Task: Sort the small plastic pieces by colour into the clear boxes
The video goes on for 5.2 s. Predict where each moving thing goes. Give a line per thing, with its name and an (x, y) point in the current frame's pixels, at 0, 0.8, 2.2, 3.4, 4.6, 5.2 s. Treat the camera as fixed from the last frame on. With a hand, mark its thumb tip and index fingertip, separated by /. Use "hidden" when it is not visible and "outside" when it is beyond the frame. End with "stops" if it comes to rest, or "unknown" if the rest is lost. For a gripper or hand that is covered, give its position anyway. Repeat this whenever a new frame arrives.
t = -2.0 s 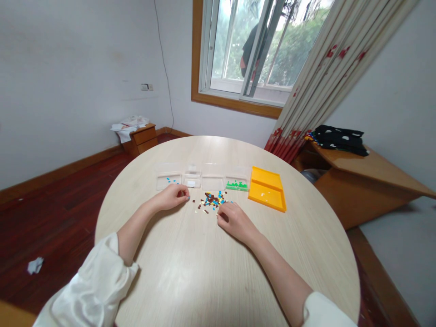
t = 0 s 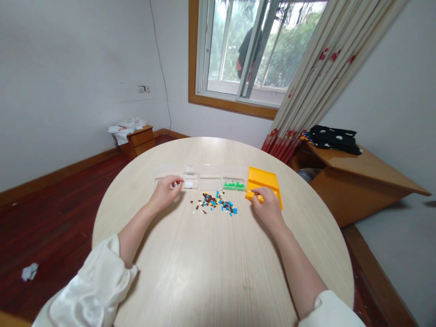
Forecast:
left hand: (181, 184)/(184, 184) (193, 204)/(200, 206) (197, 204)/(197, 207) (187, 201)/(200, 202) (194, 200)/(201, 201) (193, 197)/(201, 196)
right hand: (255, 195)/(251, 194) (243, 202)/(237, 204) (241, 206)/(235, 209) (240, 208)/(235, 213) (236, 210)/(228, 213) (230, 217)/(226, 220)

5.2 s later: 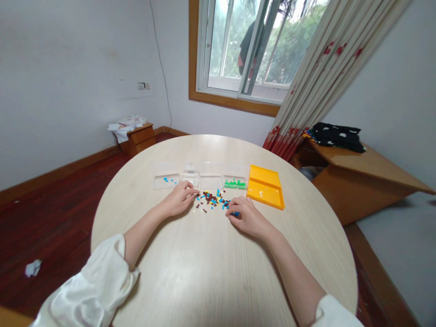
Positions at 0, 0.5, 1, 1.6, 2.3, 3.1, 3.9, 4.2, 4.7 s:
small white plastic piece: (227, 214) (242, 194) (261, 192) hidden hidden hidden hidden hidden hidden
small blue plastic piece: (198, 193) (190, 191) (187, 189) (166, 180) hidden hidden hidden hidden hidden
left hand: (194, 195)/(201, 194) (184, 192)/(191, 194) (185, 188)/(187, 191) (171, 175)/(170, 166) (183, 182)/(180, 188) (173, 177)/(176, 177) (176, 181)/(180, 187) (177, 182)/(181, 186) (184, 182)/(188, 187)
right hand: (231, 216)/(227, 219) (244, 197)/(240, 197) (271, 188)/(270, 177) (263, 189)/(258, 182) (261, 190)/(257, 183) (261, 191)/(256, 184) (270, 195)/(263, 190) (265, 194)/(259, 190) (265, 193)/(259, 188)

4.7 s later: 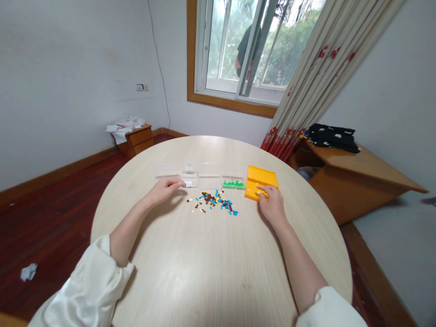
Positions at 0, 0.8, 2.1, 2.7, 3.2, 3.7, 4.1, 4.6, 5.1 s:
small blue plastic piece: (198, 199) (196, 198) (165, 177) hidden hidden hidden hidden hidden hidden
left hand: (182, 183)/(186, 188) (192, 200)/(198, 201) (164, 177)/(167, 178) (167, 175)/(164, 164) (175, 178)/(176, 179) (187, 194)/(189, 198) (184, 198)/(190, 202) stops
right hand: (261, 193)/(256, 188) (259, 194)/(252, 189) (258, 195)/(251, 190) (258, 195)/(251, 190) (256, 196)/(248, 191) (242, 201)/(235, 206) (239, 203)/(229, 206) (239, 203)/(227, 199) (241, 202)/(231, 201)

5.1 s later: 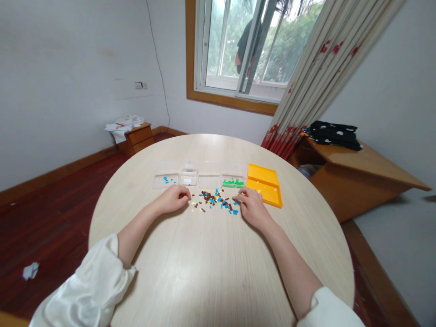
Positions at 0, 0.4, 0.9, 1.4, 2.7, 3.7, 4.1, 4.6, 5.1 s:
large blue plastic brick: (235, 213) (235, 213) (236, 212) (224, 223) (224, 223) (224, 223) (224, 223) hidden hidden
left hand: (185, 198)/(190, 202) (185, 198)/(189, 202) (185, 198)/(189, 202) (186, 197)/(192, 199) (217, 225)/(215, 226) (211, 205)/(205, 215) (203, 202)/(206, 206) (202, 208)/(206, 215) (201, 211)/(214, 211)
right hand: (242, 200)/(232, 200) (245, 200)/(238, 206) (247, 207)/(237, 210) (245, 215)/(233, 220) (239, 211)/(228, 213) (239, 213)/(229, 218) (234, 211)/(221, 209) (233, 212)/(219, 209) (237, 209)/(226, 210)

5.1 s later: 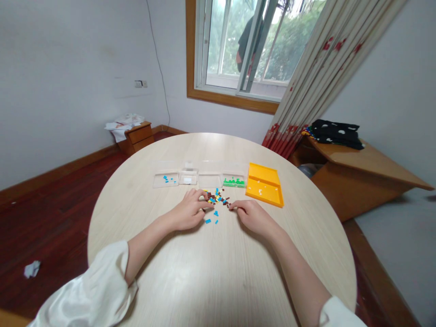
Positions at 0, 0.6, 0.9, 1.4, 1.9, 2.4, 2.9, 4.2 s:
left hand: (201, 211)/(215, 211) (202, 212)/(211, 216) (202, 218)/(214, 220) (202, 217)/(215, 218) (203, 221)/(211, 226) (204, 223)/(210, 230) (202, 223)/(204, 229) (201, 213)/(216, 208)
right hand: (238, 209)/(226, 210) (236, 214)/(223, 215) (238, 210)/(224, 210) (237, 213)/(222, 211) (239, 208)/(227, 207) (240, 207)/(230, 206) (235, 210)/(222, 206) (227, 211)/(215, 202)

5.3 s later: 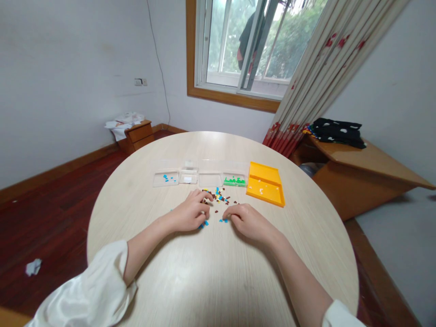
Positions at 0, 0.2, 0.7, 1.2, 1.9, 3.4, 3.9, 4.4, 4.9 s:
small brown plastic piece: (217, 212) (217, 212) (217, 212) (222, 221) (227, 227) stops
left hand: (202, 215)/(207, 223) (201, 213)/(212, 217) (203, 219)/(206, 225) (189, 195)/(193, 202) (178, 198)/(183, 205) (184, 198)/(188, 204) stops
right hand: (234, 215)/(222, 221) (237, 216)/(227, 222) (237, 210)/(227, 216) (231, 214)/(216, 211) (233, 209)/(223, 212) (245, 201)/(235, 201) (234, 205)/(223, 198) (234, 207)/(222, 204) (229, 215)/(227, 218)

